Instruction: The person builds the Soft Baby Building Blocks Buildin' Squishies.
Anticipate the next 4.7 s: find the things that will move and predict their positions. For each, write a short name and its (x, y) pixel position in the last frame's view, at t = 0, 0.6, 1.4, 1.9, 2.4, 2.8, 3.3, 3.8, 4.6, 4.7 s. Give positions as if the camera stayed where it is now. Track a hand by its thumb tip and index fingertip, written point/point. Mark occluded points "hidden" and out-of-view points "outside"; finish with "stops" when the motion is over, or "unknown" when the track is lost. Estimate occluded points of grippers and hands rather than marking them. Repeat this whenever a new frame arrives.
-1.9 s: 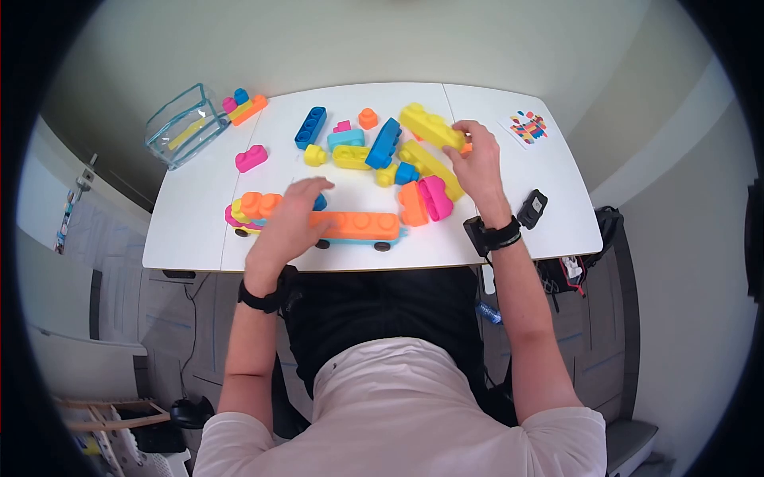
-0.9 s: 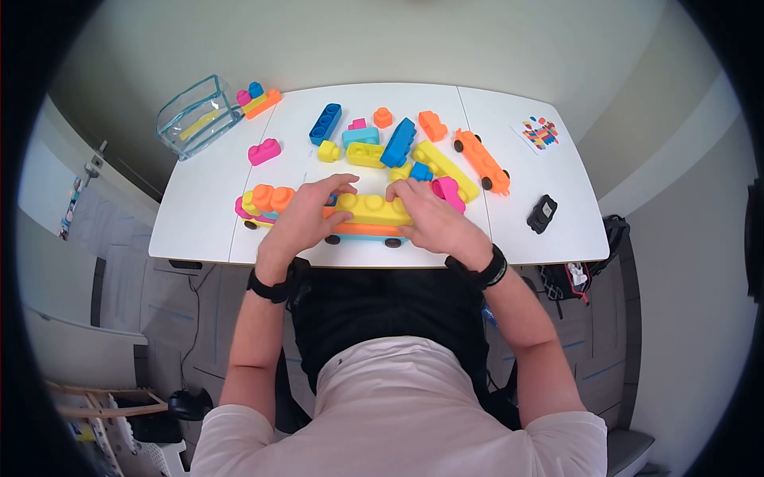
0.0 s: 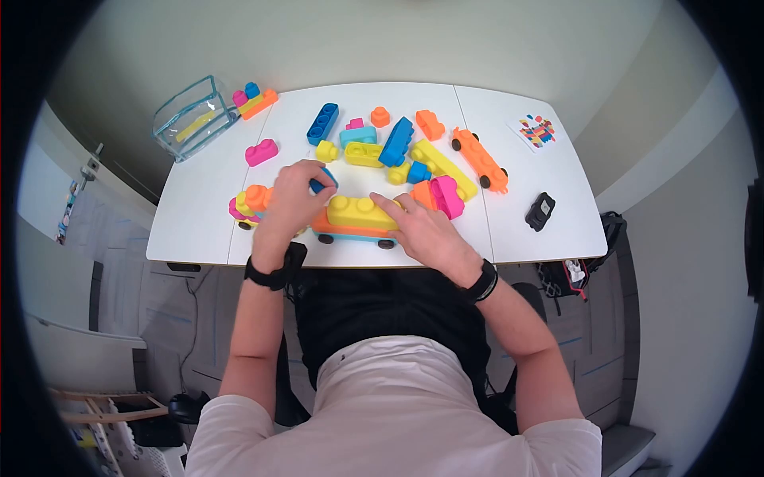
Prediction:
long yellow block: (362, 212) (366, 214) (366, 213) (367, 212) (389, 212) (406, 218) (406, 218) (406, 218) hidden hidden
teal wheeled base with orange block: (357, 234) (359, 234) (359, 233) (363, 232) (381, 232) (394, 236) stops
yellow toy car with stacked blocks: (248, 206) (248, 206) (248, 206) (248, 206) (287, 214) (300, 213) stops
small blue block: (322, 181) (316, 216) (322, 206) (327, 211) (352, 214) (352, 214) (352, 214) (352, 214) hidden hidden
pink two-stud block: (261, 151) (261, 151) (261, 151) (261, 151) (261, 151) (263, 152) (288, 144) (369, 199) (386, 211) (387, 211)
pink two-stud block: (446, 196) (446, 196) (446, 196) (446, 196) (446, 196) (453, 188) (458, 187) (421, 202) (411, 212) (409, 211)
left hand: (337, 183)/(325, 184) (310, 226)/(326, 194) (316, 218)/(333, 192) (320, 221)/(342, 193) (279, 160)/(281, 134) (256, 151)/(251, 133) (275, 155)/(280, 129) (354, 211)/(359, 182) (371, 224)/(385, 188) (369, 223)/(384, 190)
right hand: (395, 231)/(377, 191) (388, 236)/(377, 195) (388, 229)/(376, 193) (394, 226)/(380, 193) (426, 224)/(411, 194) (456, 191)/(468, 176) (456, 199)/(468, 182) (425, 218)/(427, 185) (403, 228)/(411, 192) (402, 227)/(412, 191)

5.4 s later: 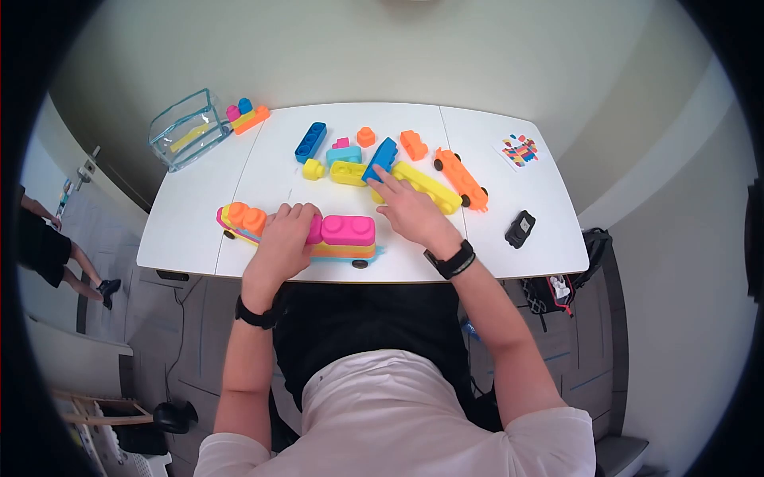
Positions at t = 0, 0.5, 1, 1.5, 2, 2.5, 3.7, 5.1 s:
long yellow block: (346, 249) (344, 252) (368, 239) (368, 239) (368, 239) (368, 239) (368, 239) (284, 224)
teal wheeled base with orange block: (340, 256) (339, 260) (359, 248) (359, 248) (359, 248) (359, 248) (359, 248) (279, 233)
yellow toy car with stacked blocks: (241, 222) (240, 222) (251, 222) (251, 222) (251, 222) (251, 222) (251, 222) (189, 219)
pink two-stud block: (314, 229) (310, 233) (332, 225) (332, 225) (332, 225) (332, 225) (332, 225) (252, 211)
pink two-stud block: (349, 230) (348, 233) (378, 226) (378, 226) (378, 226) (378, 226) (378, 226) (280, 215)
long blue block: (381, 159) (393, 161) (389, 157) (359, 195) (366, 209) (362, 208) (329, 225) (272, 198)
small orange block: (365, 136) (365, 136) (365, 136) (365, 136) (365, 136) (365, 136) (320, 194) (230, 183)
left hand: (308, 242)/(317, 216) (304, 247)/(314, 219) (330, 226)/(328, 181) (329, 214)/(326, 181) (336, 230)/(340, 189) (326, 230)/(333, 188) (310, 206)/(302, 169) (237, 194)/(237, 177)
right hand: (378, 205)/(375, 178) (409, 191)/(398, 171) (417, 180)/(414, 148) (413, 198)/(413, 174) (412, 214)/(412, 197) (399, 145)/(394, 127) (312, 197)/(301, 180) (343, 222)/(346, 173)

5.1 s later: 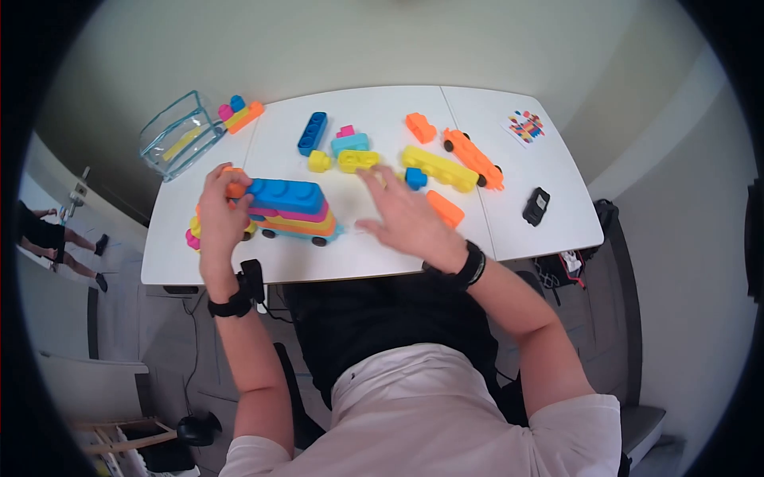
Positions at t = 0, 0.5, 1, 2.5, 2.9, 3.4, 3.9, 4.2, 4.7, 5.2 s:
long yellow block: (304, 223) (275, 214) stops
teal wheeled base with orange block: (297, 233) (277, 222) stops
pink two-stud block: (264, 212) (242, 206) hidden hidden hidden hidden hidden hidden hidden hidden
pink two-stud block: (303, 215) (272, 205) stops
long blue block: (285, 196) (254, 189) stops
small orange block: (235, 185) (207, 181) stops
orange wheeled base: (474, 159) (470, 153) (491, 153) (425, 236) stops
long blue block: (313, 132) (313, 132) (313, 132) (314, 124) (304, 110) (409, 197) (378, 270) (384, 270) (366, 249) (375, 232)
small yellow block: (399, 179) (399, 179) (399, 179) (399, 179) (399, 179) (399, 179) (399, 179) (399, 179) (396, 183) (415, 183)
left hand: (244, 196)/(242, 178) (227, 173)/(222, 156) (318, 164)/(318, 145) (334, 134)/(317, 133) (333, 119)/(315, 117) (397, 199)/(392, 172) (367, 278)/(384, 244) (364, 286)/(390, 248) (349, 263)/(364, 226) (367, 244)/(366, 215)
right hand: (365, 214)/(364, 162) (483, 175)/(493, 161) (496, 174)/(504, 155) (443, 231)/(451, 209) (462, 202)/(470, 182) (415, 208)/(415, 183) (418, 213)/(424, 193) (428, 206)/(429, 190) (415, 202)/(402, 194) (408, 195)/(411, 176)

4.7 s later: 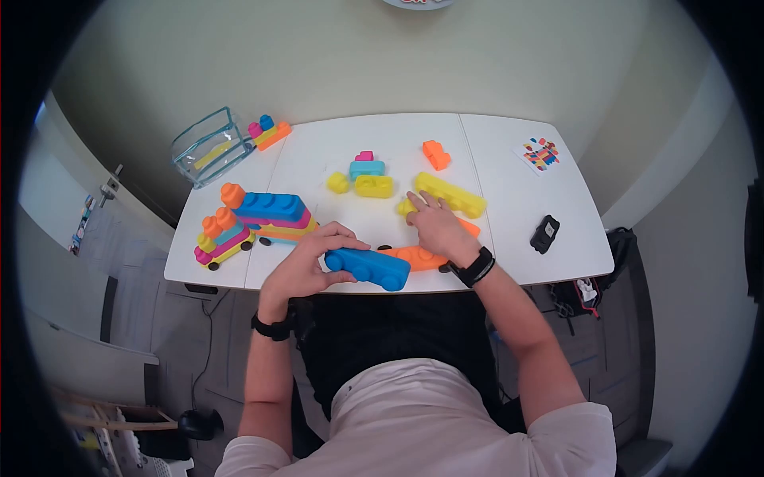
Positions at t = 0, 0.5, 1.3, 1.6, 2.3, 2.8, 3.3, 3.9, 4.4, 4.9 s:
orange wheeled base: (418, 259) (418, 259) (418, 259) (421, 259) (422, 258) (418, 259) (426, 260) (425, 262) (425, 262) (435, 263)
long blue block: (368, 267) (379, 252) (411, 257) (414, 247) (419, 243) (418, 243) (420, 243) (423, 248) (438, 254) (438, 254)
small yellow block: (405, 209) (418, 209) (435, 246) (434, 248) (437, 251) (436, 249) (436, 247) (436, 249) (450, 254) (460, 256)
left hand: (353, 279)/(367, 247) (371, 263)/(372, 237) (397, 267)/(408, 242) (397, 256)/(406, 235) (403, 242)/(413, 231) (411, 234)/(409, 231) (404, 248)/(408, 231) (420, 254)/(410, 235) (411, 222)/(415, 196) (419, 225)/(420, 211)
right hand: (424, 227)/(412, 219) (414, 220)/(418, 203) (436, 261)/(433, 232) (434, 260)/(435, 237) (437, 271)/(438, 239) (429, 261)/(438, 236) (430, 258)/(440, 236) (433, 261)/(435, 236) (444, 265)/(447, 241) (454, 263)/(461, 237)

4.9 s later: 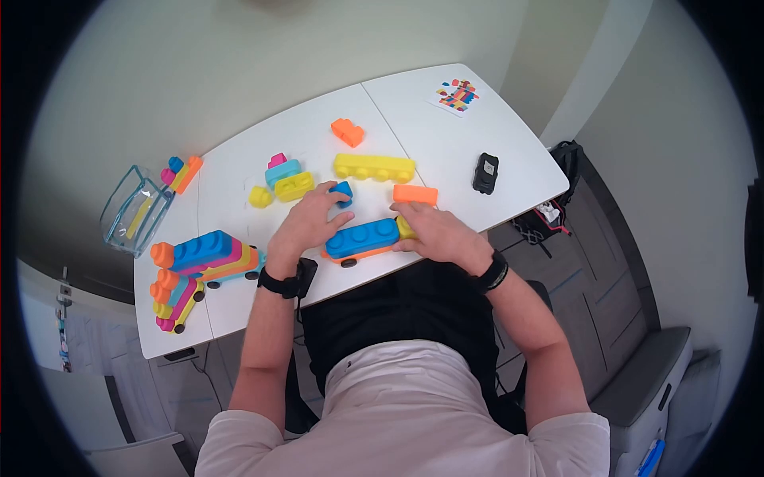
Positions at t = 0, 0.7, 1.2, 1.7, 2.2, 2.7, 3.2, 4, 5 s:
orange two-stud block: (347, 132) (349, 138) (354, 209) (354, 232) (350, 240) (346, 239) (348, 238) (365, 229) (368, 228)
orange two-stud block: (415, 196) (424, 171) (421, 213) (393, 221) (376, 234) (365, 236) (363, 236) (398, 219) (398, 216)
yellow two-stud block: (294, 186) (294, 186) (294, 186) (294, 186) (294, 186) (294, 186) (294, 186) (296, 185) (301, 200)
left hand: (349, 211)/(347, 196) (358, 139)/(348, 122) (377, 223)/(349, 180) (367, 245)/(346, 222) (359, 254)/(342, 229) (356, 252)/(341, 227) (356, 251)/(342, 225) (299, 210)/(299, 196) (288, 204)/(279, 195)
right hand: (399, 237)/(398, 208) (426, 197)/(430, 169) (420, 212)/(417, 191) (408, 229)/(405, 208) (384, 261)/(360, 206) (381, 236)/(364, 219) (377, 232)/(365, 218) (404, 230)/(397, 208) (393, 237)/(398, 203)

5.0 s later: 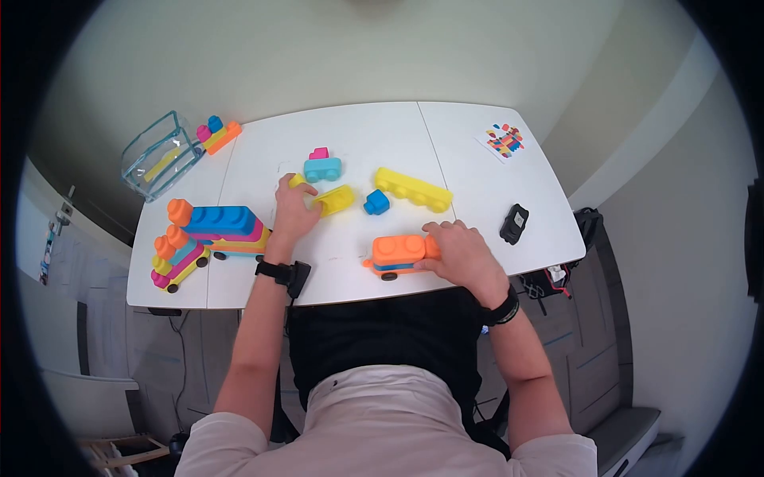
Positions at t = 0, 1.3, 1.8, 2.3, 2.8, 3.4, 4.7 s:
orange two-stud block: (398, 249) (387, 267) (387, 267) (387, 267) (387, 267) hidden hidden
orange two-stud block: (432, 247) (451, 245) (451, 245) (451, 245) (451, 245) (451, 245) hidden
yellow two-stud block: (333, 200) (394, 229) (386, 242) (376, 245) (371, 248) (382, 248) (355, 252)
small yellow block: (296, 181) (323, 215) (351, 261) (338, 261) (350, 270) (423, 231) (378, 247)
left hand: (319, 201)/(312, 189) (338, 223)/(324, 180) (363, 277)/(372, 214) (344, 278)/(359, 221) (354, 287)/(368, 231) (393, 256)/(393, 203) (373, 271)/(367, 206)
right hand: (417, 263)/(431, 232) (414, 248)/(402, 213) (409, 252)/(393, 226) (403, 254)/(377, 229) (399, 259)/(371, 232) (411, 246)/(421, 212) (374, 260)/(371, 212)

